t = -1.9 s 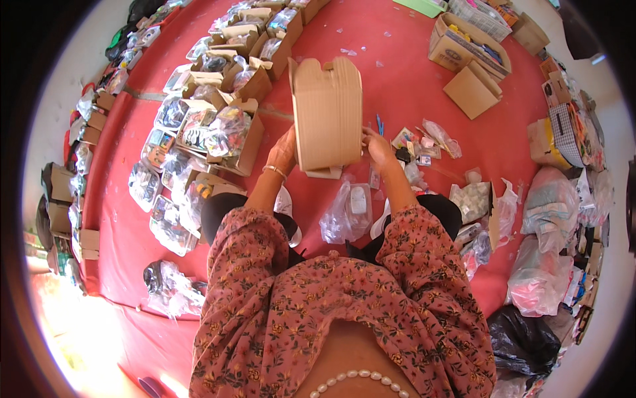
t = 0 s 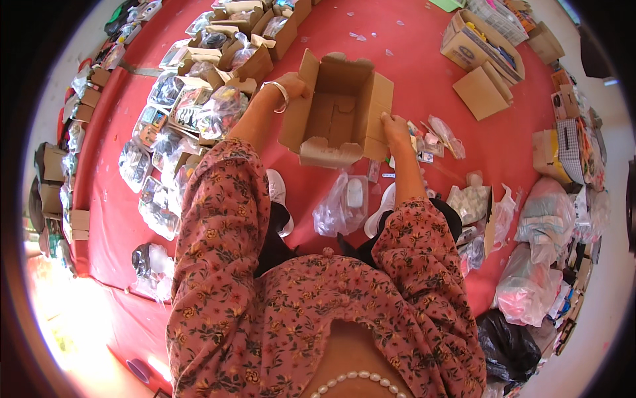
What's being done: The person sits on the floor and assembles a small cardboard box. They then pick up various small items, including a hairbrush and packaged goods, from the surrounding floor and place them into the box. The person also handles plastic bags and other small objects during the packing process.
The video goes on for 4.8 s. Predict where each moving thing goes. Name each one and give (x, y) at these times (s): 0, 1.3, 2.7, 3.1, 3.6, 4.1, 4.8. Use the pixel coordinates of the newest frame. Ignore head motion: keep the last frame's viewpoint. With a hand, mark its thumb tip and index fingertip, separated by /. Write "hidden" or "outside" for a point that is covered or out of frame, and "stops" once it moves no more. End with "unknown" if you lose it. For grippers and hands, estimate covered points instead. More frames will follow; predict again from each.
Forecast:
left hand: (305, 95)/(303, 95) (214, 210)/(193, 177) (242, 286)/(237, 288) (257, 151)/(253, 127) (268, 140)/(266, 120) (263, 162)/(264, 140) (252, 169)/(255, 142)
right hand: (385, 114)/(386, 118) (349, 119)/(383, 119) (359, 111)/(379, 103) (364, 109)/(387, 101) (375, 103)/(389, 99) (368, 111)/(392, 103) (357, 113)/(388, 108)

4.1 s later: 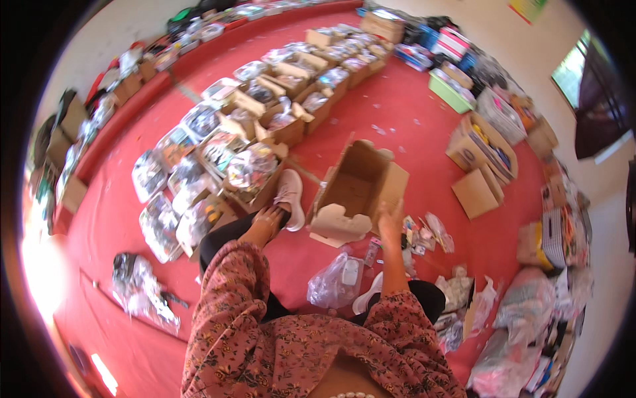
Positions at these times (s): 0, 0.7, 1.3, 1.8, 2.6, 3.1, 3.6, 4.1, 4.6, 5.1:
small brown cardboard box: (357, 193) (355, 194) (351, 188) (359, 193) (351, 185) (356, 188) (359, 195) (350, 189) (359, 178) (357, 187)
left hand: (281, 225)/(287, 206) (267, 228)/(276, 205) (280, 217)/(281, 190) (314, 184)/(300, 168) (301, 170)/(302, 174) (313, 186)/(309, 178) (334, 214)/(343, 189) (329, 195)/(335, 189) (345, 215)/(348, 210) (341, 213)/(339, 210)
right hand: (385, 203)/(404, 200) (377, 204)/(401, 204) (371, 208)/(399, 206) (369, 206)/(398, 205) (354, 216)/(362, 217) (356, 218)/(358, 228) (362, 222)/(362, 226) (375, 205)/(379, 206) (380, 206)/(399, 197) (361, 205)/(368, 204)

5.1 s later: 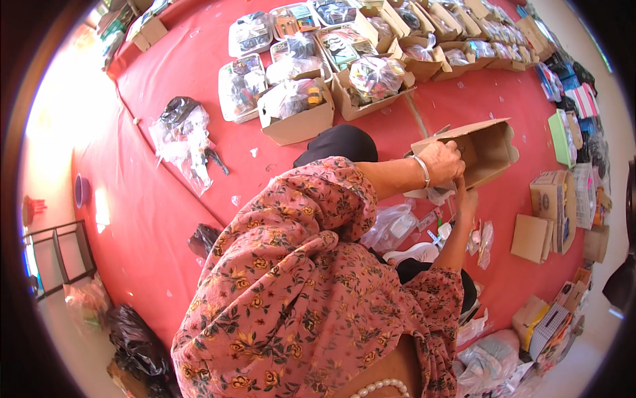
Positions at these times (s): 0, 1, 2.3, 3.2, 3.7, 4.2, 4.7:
small brown cardboard box: (470, 156) (460, 145) (457, 149) (470, 155) (497, 200) (491, 197) (465, 171)
left hand: (449, 171)/(448, 166) (430, 170)/(415, 155) (425, 159)/(417, 157) (432, 166)/(433, 158) (457, 191)/(462, 187) (450, 186)/(457, 184) (430, 173)/(435, 171)
right hand: (461, 174)/(463, 176) (455, 174)/(452, 176) (448, 188)/(446, 190) (487, 198)/(477, 213) (488, 234)/(474, 218) (470, 240)/(457, 224) (475, 213)/(463, 194)

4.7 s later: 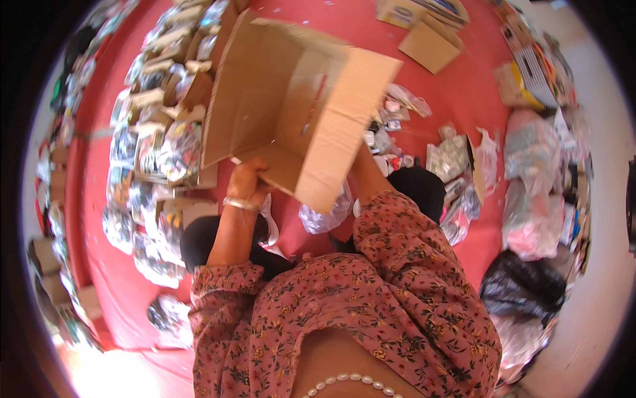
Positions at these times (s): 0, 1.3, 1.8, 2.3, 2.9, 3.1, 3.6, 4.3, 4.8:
small brown cardboard box: (293, 109) (269, 97) (255, 94) (296, 97) (287, 92) (286, 91) (291, 101) (290, 102) (285, 101)
left hand: (265, 162)/(271, 149) (235, 132)/(235, 137) (245, 116)/(240, 129) (265, 129)/(216, 113) (257, 117)/(252, 118) (260, 120)/(261, 121) (259, 131)/(256, 132) (265, 132)/(261, 132) (260, 137)/(255, 136)
right hand: (351, 112)/(326, 113) (325, 104)/(320, 111) (340, 98)/(344, 101) (317, 106)/(347, 98) (309, 97)/(310, 93) (305, 98)/(312, 90) (312, 112)/(319, 104) (315, 106)/(345, 77) (301, 128)/(323, 103)

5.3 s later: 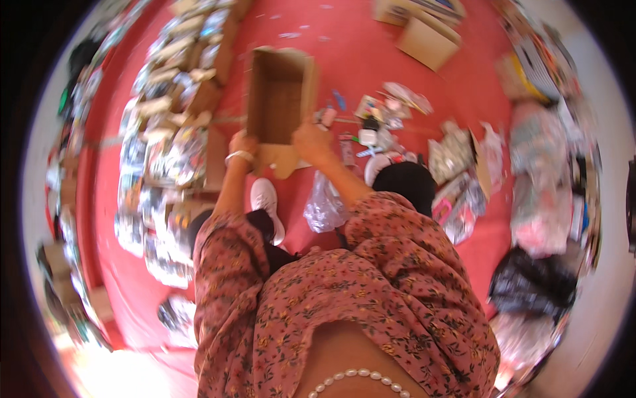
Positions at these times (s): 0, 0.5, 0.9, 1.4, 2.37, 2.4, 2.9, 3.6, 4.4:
small brown cardboard box: (280, 104) (281, 98) (282, 100) (288, 101) (260, 97) (263, 97) (261, 101) (256, 102) (255, 100)
flat cardboard piece: (482, 166) (482, 166) (482, 166) (482, 166) (482, 166) (482, 166) (485, 164) (504, 245) (473, 278)
left hand: (253, 137)/(252, 137) (246, 124)/(233, 116) (236, 113)/(200, 105) (224, 101)/(203, 93) (211, 114)/(207, 112) (211, 114)/(208, 112) (209, 118)/(206, 119) (207, 116)/(206, 117) (210, 109)/(206, 110)
right hand: (298, 137)/(311, 121) (297, 119)/(332, 100) (309, 115)/(340, 90) (292, 114)/(315, 90) (471, 189)/(455, 192) (474, 188)/(457, 191) (479, 171)/(474, 169) (475, 274)/(475, 271) (450, 226)/(465, 233)

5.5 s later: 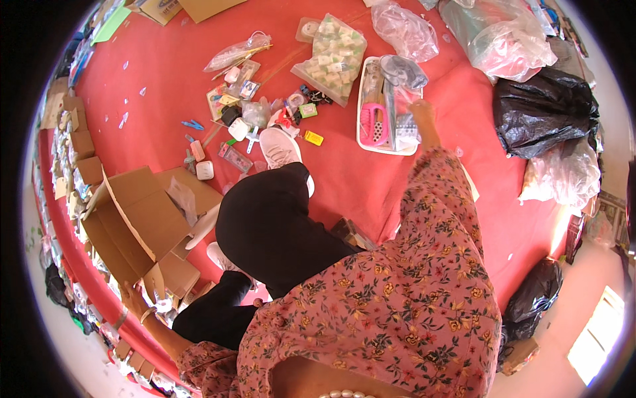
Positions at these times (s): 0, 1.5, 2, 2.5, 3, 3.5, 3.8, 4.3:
clear plastic pack of goods: (405, 119) (409, 189) stops
small gray plastic bag: (402, 72) (403, 90) (411, 120) (424, 166) (435, 167) (433, 160) stops
pink hairbrush: (374, 124) (374, 124) (374, 124) (374, 124) (374, 124) (374, 124) (373, 124) (380, 168)
right hand: (410, 105)/(414, 106) (387, 105)/(409, 91) (426, 120)/(425, 114) (438, 167)/(440, 163) (446, 165)/(447, 159) (397, 135)/(401, 134) (377, 129)/(387, 130) (390, 170)/(390, 174)

